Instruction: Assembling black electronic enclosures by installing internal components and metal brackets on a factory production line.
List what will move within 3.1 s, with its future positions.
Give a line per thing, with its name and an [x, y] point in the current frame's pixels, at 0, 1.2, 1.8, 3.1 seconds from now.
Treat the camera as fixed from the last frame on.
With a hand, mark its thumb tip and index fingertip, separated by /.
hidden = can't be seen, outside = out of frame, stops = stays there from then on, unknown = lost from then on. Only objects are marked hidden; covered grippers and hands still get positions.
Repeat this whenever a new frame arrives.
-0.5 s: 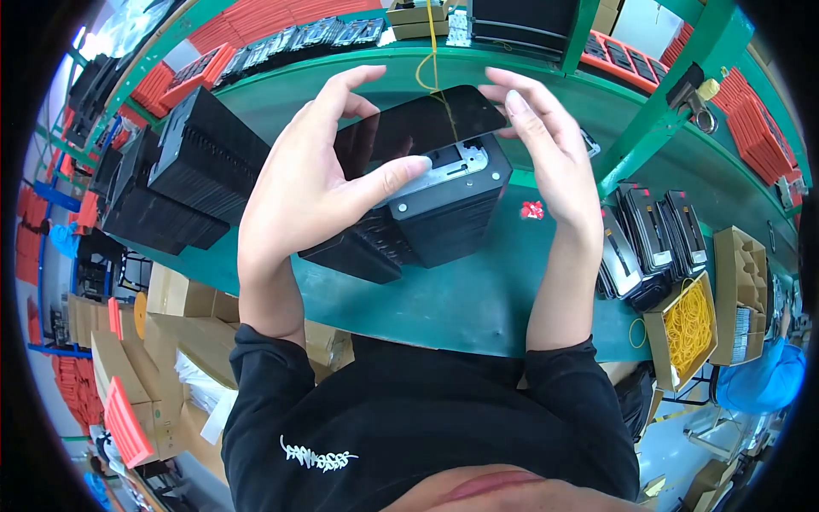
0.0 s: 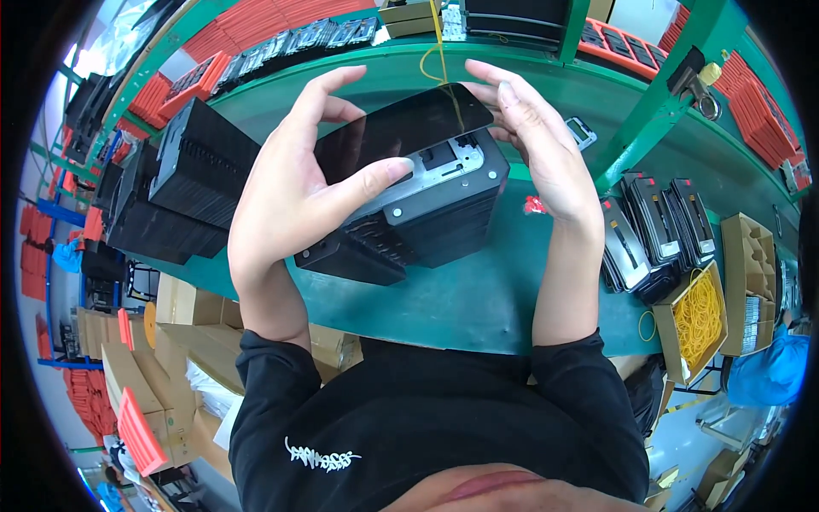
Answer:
glossy black phone screen: [403, 132] [392, 161] [391, 168] [367, 168]
stack of black fixture trays: [403, 215] [401, 210] [394, 210] [372, 213]
yellow rubber band cord: [438, 61] [438, 61] [438, 61] [412, 138]
left hand: [388, 169]/[363, 77] [381, 201]/[341, 101] [303, 214]/[311, 156] [334, 245]/[333, 167]
right hand: [510, 86]/[470, 67] [475, 148]/[456, 80] [468, 87]/[445, 77] [400, 252]/[419, 251]

